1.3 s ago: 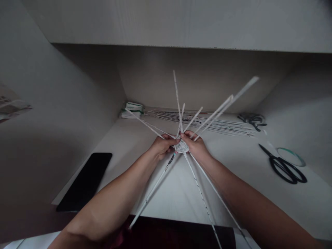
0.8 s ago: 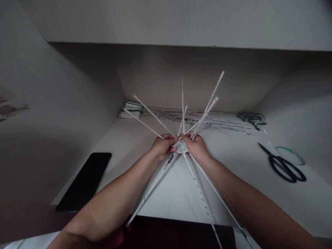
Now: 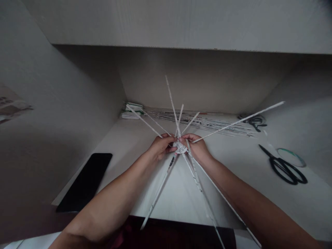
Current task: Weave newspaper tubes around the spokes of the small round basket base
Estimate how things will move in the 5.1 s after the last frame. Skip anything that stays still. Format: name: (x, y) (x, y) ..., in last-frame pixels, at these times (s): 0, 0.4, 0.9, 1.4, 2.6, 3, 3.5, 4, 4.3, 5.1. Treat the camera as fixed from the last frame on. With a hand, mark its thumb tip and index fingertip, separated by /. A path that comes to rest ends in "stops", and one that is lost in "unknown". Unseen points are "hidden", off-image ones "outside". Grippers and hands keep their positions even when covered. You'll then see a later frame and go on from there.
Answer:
round woven newspaper basket base with spokes: (181, 147) (181, 148) (182, 148) (182, 148) (182, 145) (187, 141) (183, 147) (181, 148) (180, 147) (178, 146)
right hand: (177, 140)/(180, 139) (179, 137)/(183, 140) (180, 136)/(184, 141) (180, 139)/(182, 142) (181, 138)/(181, 139) (187, 134)/(186, 135) (181, 140)/(181, 139) (179, 141)/(180, 139) (179, 141)/(180, 142) (180, 139)/(183, 137)

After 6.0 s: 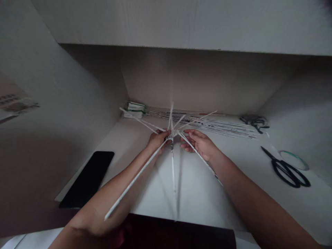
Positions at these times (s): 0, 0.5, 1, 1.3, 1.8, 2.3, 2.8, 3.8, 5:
round woven newspaper basket base with spokes: (173, 136) (176, 136) (180, 144) (183, 145) (183, 145) (183, 145) (181, 146) (178, 143) (186, 143)
left hand: (172, 131)/(168, 132) (177, 132)/(172, 134) (180, 137)/(177, 136) (181, 138)/(180, 137) (181, 139)/(181, 137) (183, 139)/(180, 136) (181, 136)/(176, 134) (177, 134)/(171, 133) (182, 141)/(180, 133)
right hand: (186, 134)/(184, 133) (181, 137)/(179, 137) (181, 136)/(183, 135) (184, 133)/(187, 137) (184, 134)/(183, 137) unknown

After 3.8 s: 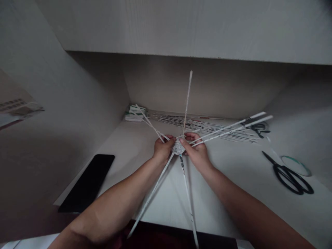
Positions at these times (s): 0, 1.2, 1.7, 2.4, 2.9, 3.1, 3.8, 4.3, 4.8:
round woven newspaper basket base with spokes: (178, 147) (187, 147) (189, 147) (185, 154) (185, 154) (185, 156) (183, 151) stops
left hand: (178, 138)/(172, 137) (183, 145)/(181, 137) (181, 139)/(180, 139) (184, 141)/(177, 143) (184, 142)/(179, 143) (187, 147)/(181, 143) (182, 143)/(179, 142) (183, 146)/(179, 144) (185, 144)/(179, 142)
right hand: (182, 140)/(185, 135) (186, 137)/(186, 139) (185, 139)/(185, 141) (180, 144)/(182, 143) (181, 144)/(183, 144) (180, 145)/(183, 144) (182, 142)/(186, 146) (181, 145)/(183, 142) (183, 141)/(185, 147)

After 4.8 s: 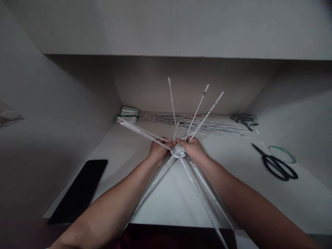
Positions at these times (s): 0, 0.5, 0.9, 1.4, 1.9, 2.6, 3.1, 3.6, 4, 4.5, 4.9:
round woven newspaper basket base with spokes: (178, 151) (177, 151) (178, 151) (177, 149) (177, 151) (175, 150) (175, 150) (172, 149) (171, 147) (174, 149) (175, 148)
right hand: (176, 139)/(178, 146) (176, 140)/(177, 145) (176, 142)/(180, 146) (177, 142)/(178, 145) (176, 141)/(178, 143) (174, 142)/(175, 144) (173, 140)/(180, 141) (173, 140)/(174, 137) (175, 140)/(174, 138) (175, 140)/(177, 141) (178, 136)/(181, 143)

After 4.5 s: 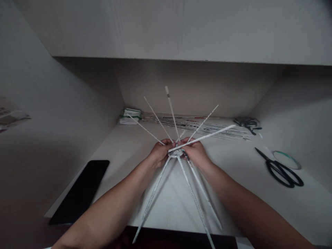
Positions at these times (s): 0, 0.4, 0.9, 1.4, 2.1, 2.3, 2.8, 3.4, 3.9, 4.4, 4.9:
right hand: (177, 143)/(179, 143) (179, 139)/(182, 146) (178, 140)/(181, 146) (178, 146)/(178, 148) (181, 137)/(180, 146) (182, 136)/(181, 146) (179, 145)/(180, 146) (175, 145)/(179, 147) (177, 145)/(179, 146) (176, 145)/(180, 145) (177, 143)/(181, 143)

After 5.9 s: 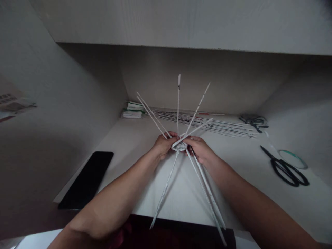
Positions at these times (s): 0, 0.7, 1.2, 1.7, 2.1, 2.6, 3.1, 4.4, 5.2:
round woven newspaper basket base with spokes: (179, 145) (181, 144) (181, 144) (176, 136) (179, 136) (181, 139) (179, 138) (183, 146) (183, 147)
left hand: (182, 137)/(178, 136) (182, 138)/(180, 138) (183, 141)/(180, 139) (176, 130)/(172, 130) (175, 129)/(172, 130) (179, 132)/(174, 133) (177, 131)/(174, 131) (183, 137)/(180, 135) (184, 137)/(183, 136)
right hand: (181, 139)/(180, 141) (184, 134)/(184, 138) (177, 145)/(177, 131) (180, 143)/(180, 139) (174, 138)/(170, 151) (183, 159)/(177, 152) (187, 140)/(182, 138) (183, 135)/(185, 139) (183, 138)/(186, 139)

